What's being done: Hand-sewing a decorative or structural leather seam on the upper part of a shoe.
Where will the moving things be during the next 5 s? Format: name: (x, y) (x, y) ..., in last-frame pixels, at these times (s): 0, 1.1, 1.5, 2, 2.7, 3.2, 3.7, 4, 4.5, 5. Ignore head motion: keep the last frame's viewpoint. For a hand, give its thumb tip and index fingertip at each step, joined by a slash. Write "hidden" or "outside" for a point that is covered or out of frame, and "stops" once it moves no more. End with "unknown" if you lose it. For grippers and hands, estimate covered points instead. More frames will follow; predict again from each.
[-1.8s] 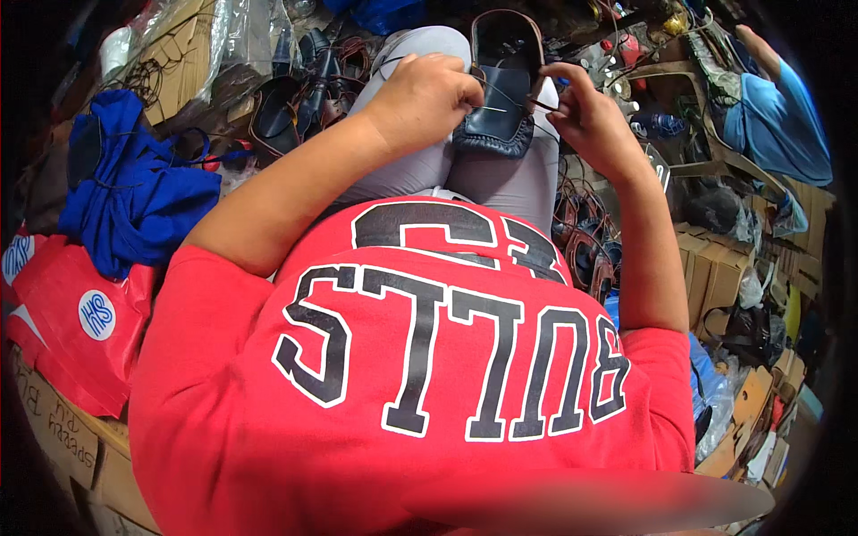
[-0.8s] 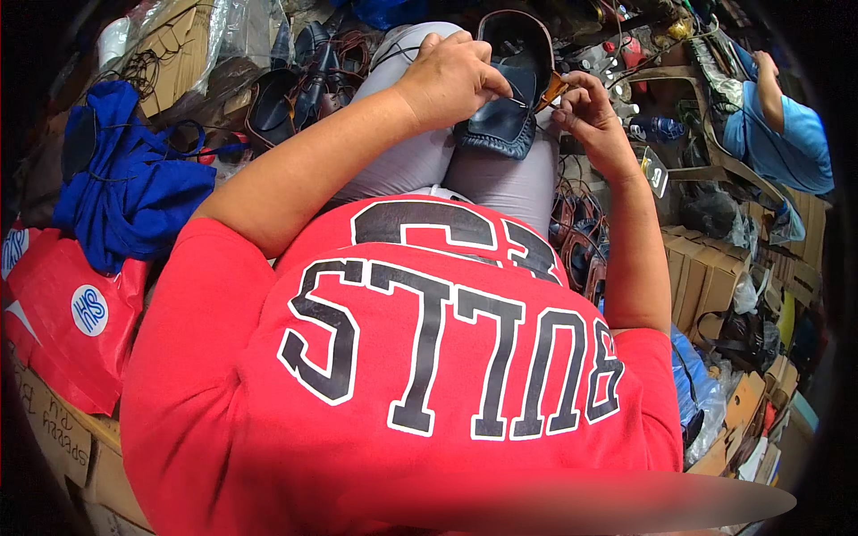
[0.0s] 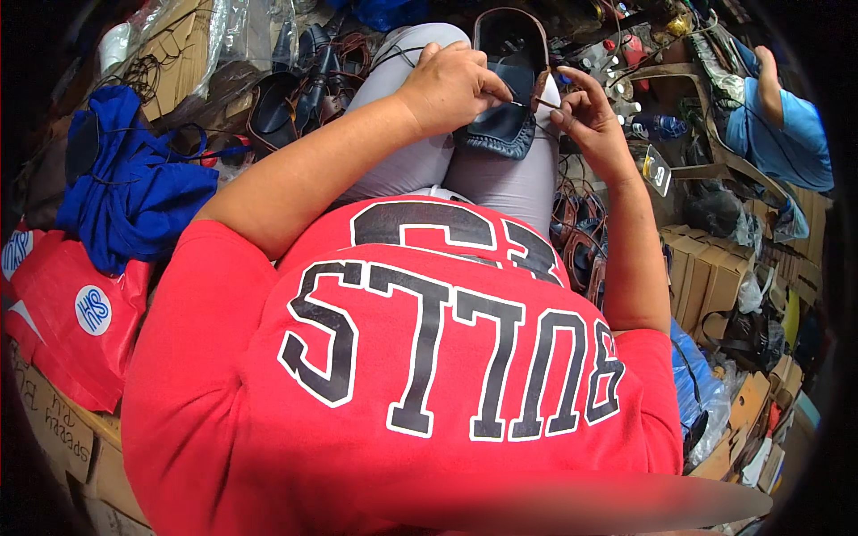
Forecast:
black sewing thread: (397, 54) (404, 48) (401, 48) (417, 43) (422, 40) (416, 40) (405, 52) (407, 43) (431, 37) (431, 42)
left hand: (487, 103)/(505, 100) (485, 95)/(502, 95) (482, 95)/(499, 97) (481, 109)/(499, 103) (484, 105)/(498, 94) (485, 107)/(495, 94) (513, 104)/(514, 92) (503, 103)/(503, 93) (482, 102)/(483, 93) (500, 107)/(501, 99)
right hand: (552, 116)/(560, 79) (548, 124)/(536, 108) (546, 124)/(535, 107) (543, 126)/(534, 108) (543, 124)/(530, 105) (537, 125)/(527, 106) (527, 120)/(524, 111) (520, 116)/(522, 111) (541, 122)/(542, 118) (577, 95)/(582, 91)

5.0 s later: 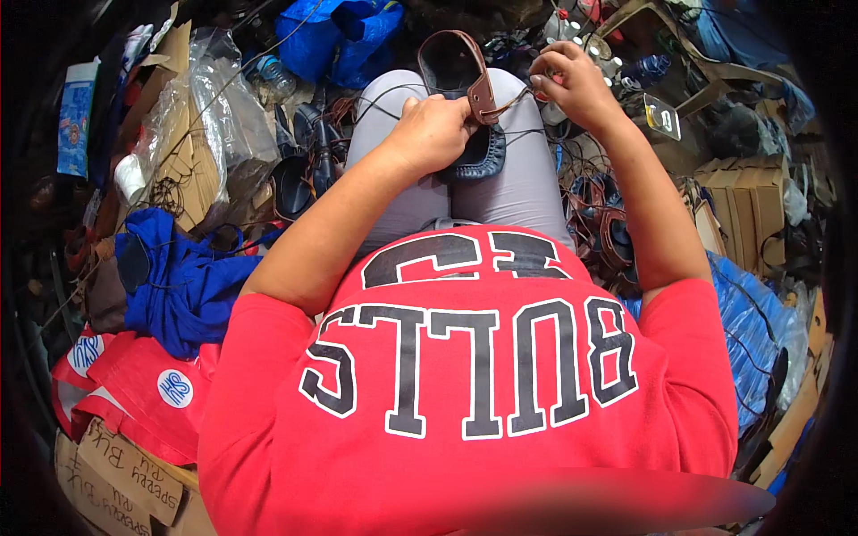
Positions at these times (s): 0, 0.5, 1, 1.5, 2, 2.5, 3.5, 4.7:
navy and brown leather shoe upper: (469, 107) (464, 111) (458, 146) (458, 146) (457, 120) (456, 118) (460, 119) (466, 107)
black sewing thread: (389, 91) (390, 90) (503, 101) (370, 108) (522, 125) (524, 134) hidden (524, 147)
left hand: (472, 122)/(472, 114) (445, 133)/(459, 125) (452, 112)/(455, 118) (206, 141)/(201, 139) (464, 112)/(466, 77) (480, 117)/(478, 101) (479, 118)/(489, 108) (464, 117)/(464, 88)
right hand: (538, 79)/(541, 72) (528, 110)/(518, 109) (591, 38)/(576, 35) (657, 167)/(654, 160) (534, 121)/(524, 111) (524, 117)/(514, 110) (521, 129)/(507, 116) (536, 110)/(532, 109)

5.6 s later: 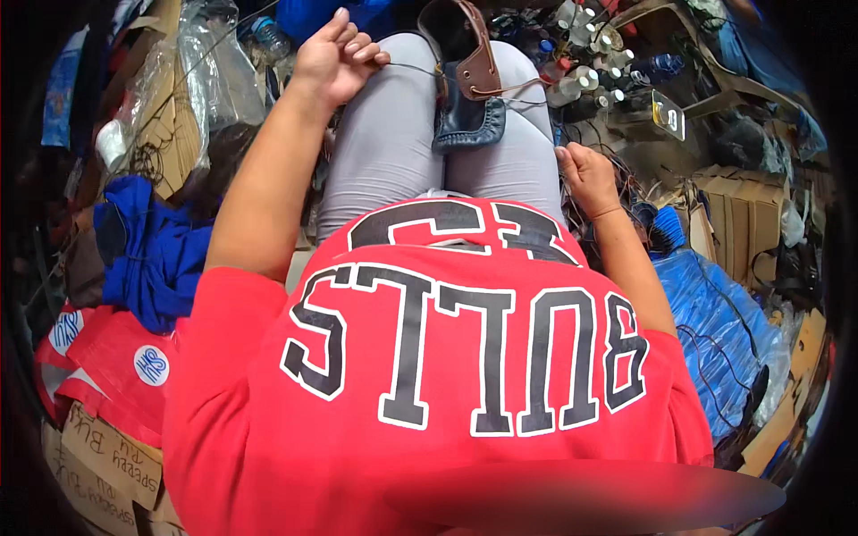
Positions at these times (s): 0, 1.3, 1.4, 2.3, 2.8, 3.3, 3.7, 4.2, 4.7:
steel sewing needle: hidden (544, 115) (523, 112) (448, 111) (406, 114) (486, 95) stops
black sewing thread: (410, 67) (526, 116) (520, 120) (369, 51) (387, 49) (364, 56) stops
left hand: (341, 2)/(332, 39) (484, 109)/(467, 56) (483, 109)/(463, 53) (446, 92)/(476, 75) (378, 115)/(396, 104) (458, 93)/(468, 87) stops
right hand: (559, 150)/(565, 159) (563, 129)/(561, 125) (547, 128)/(540, 118) (516, 114)/(482, 53) (516, 115)/(503, 72) (532, 116)/(515, 77) (533, 114)/(517, 76) (532, 113)/(511, 69) (527, 114)/(511, 65)

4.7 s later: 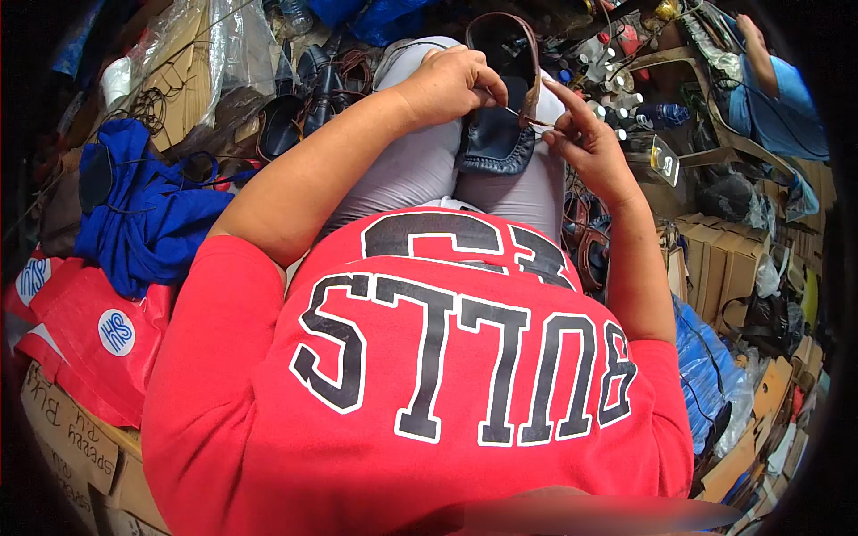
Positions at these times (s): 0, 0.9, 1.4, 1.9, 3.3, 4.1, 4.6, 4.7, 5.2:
navy and brown leather shoe upper: (501, 99) (498, 98) (500, 97) (499, 97) (496, 99) (498, 97) (502, 97) (502, 97) (548, 66)
black sewing thread: (409, 47) (417, 45) (422, 44) (432, 44) (473, 101) (411, 52) (427, 75) (423, 73) (446, 124)
left hand: (488, 103)/(498, 100) (483, 107)/(496, 102) (508, 120)/(509, 99) (489, 114)/(496, 105) (443, 95)/(468, 76) (488, 117)/(460, 109) (420, 84)/(453, 26) (415, 59)/(477, 28) (537, 28)/(543, 11)
right hand: (548, 138)/(544, 90) (537, 139)/(530, 115) (525, 127)/(524, 122) (535, 128)/(529, 121) (551, 158)/(562, 136) (536, 138)/(547, 146) (576, 138)/(576, 148) (594, 145)/(585, 154) (633, 169)/(648, 153)

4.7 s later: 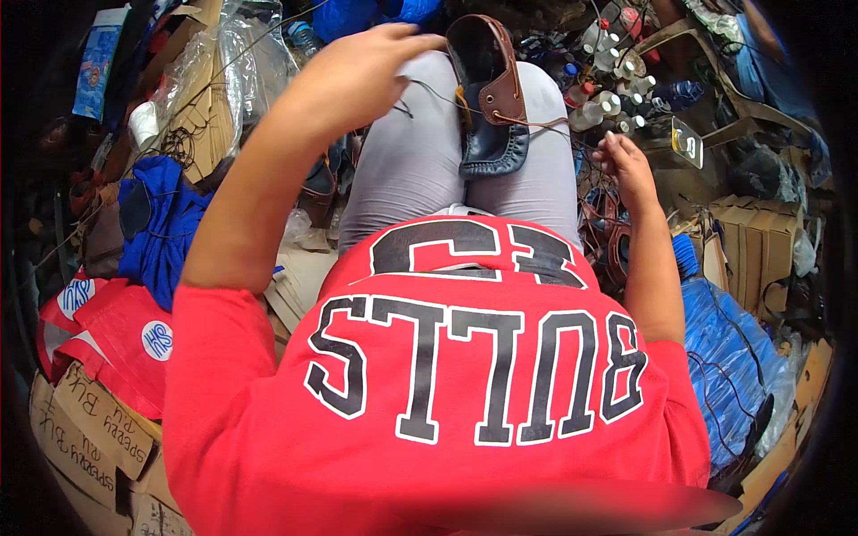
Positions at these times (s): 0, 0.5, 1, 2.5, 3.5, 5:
navy and brown leather shoe upper: (491, 99) (527, 62) (527, 94) (361, 120) (397, 133) (425, 127)
steel sewing needle: hidden hidden (571, 69) hidden (426, 93) (435, 95)
black sewing thread: (429, 88) (445, 135) (561, 61) hidden hidden hidden
left hand: (406, 78)/(456, 39) (512, 27)/(514, 9) (484, 54)/(525, 5) (336, 81)/(346, 69) (394, 83)/(400, 85) (408, 90)/(419, 84)
right hand: (605, 136)/(598, 146) (642, 153)/(655, 134) (587, 108)/(581, 95) unknown

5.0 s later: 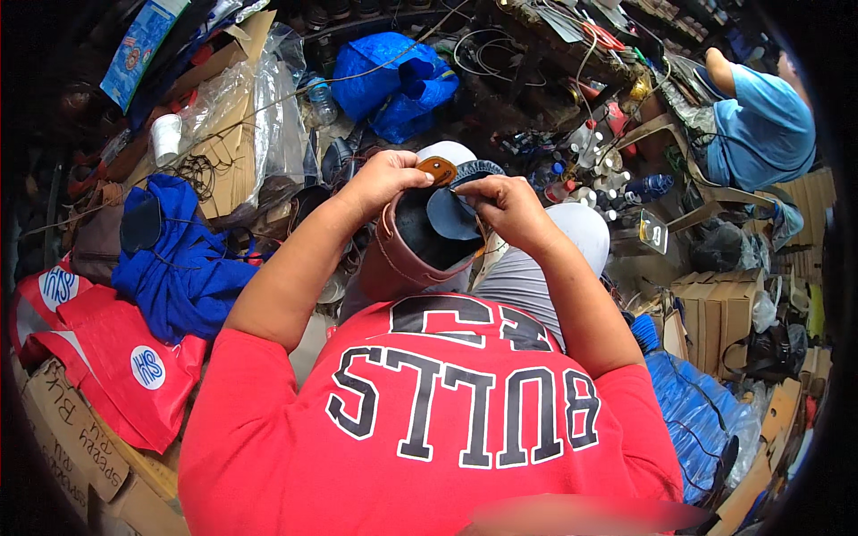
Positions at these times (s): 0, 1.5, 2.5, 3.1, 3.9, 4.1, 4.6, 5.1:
navy and brown leather shoe upper: (440, 217) (420, 223) (428, 223) (477, 183) (480, 186) (478, 182) (473, 179) (393, 202)
left hand: (429, 180)/(437, 176) (434, 175)/(444, 173) (446, 175)/(447, 178) (453, 198)/(462, 168) (458, 208)/(466, 182) (454, 196)/(458, 170) (452, 199)/(457, 176) (402, 147)/(420, 153)
right hand: (475, 205)/(460, 188) (474, 214)/(446, 189) (484, 201)/(471, 196) (487, 191)/(482, 174) (488, 188)/(480, 177) (486, 195)/(487, 182) (484, 183)/(486, 177) (532, 209)/(522, 187)

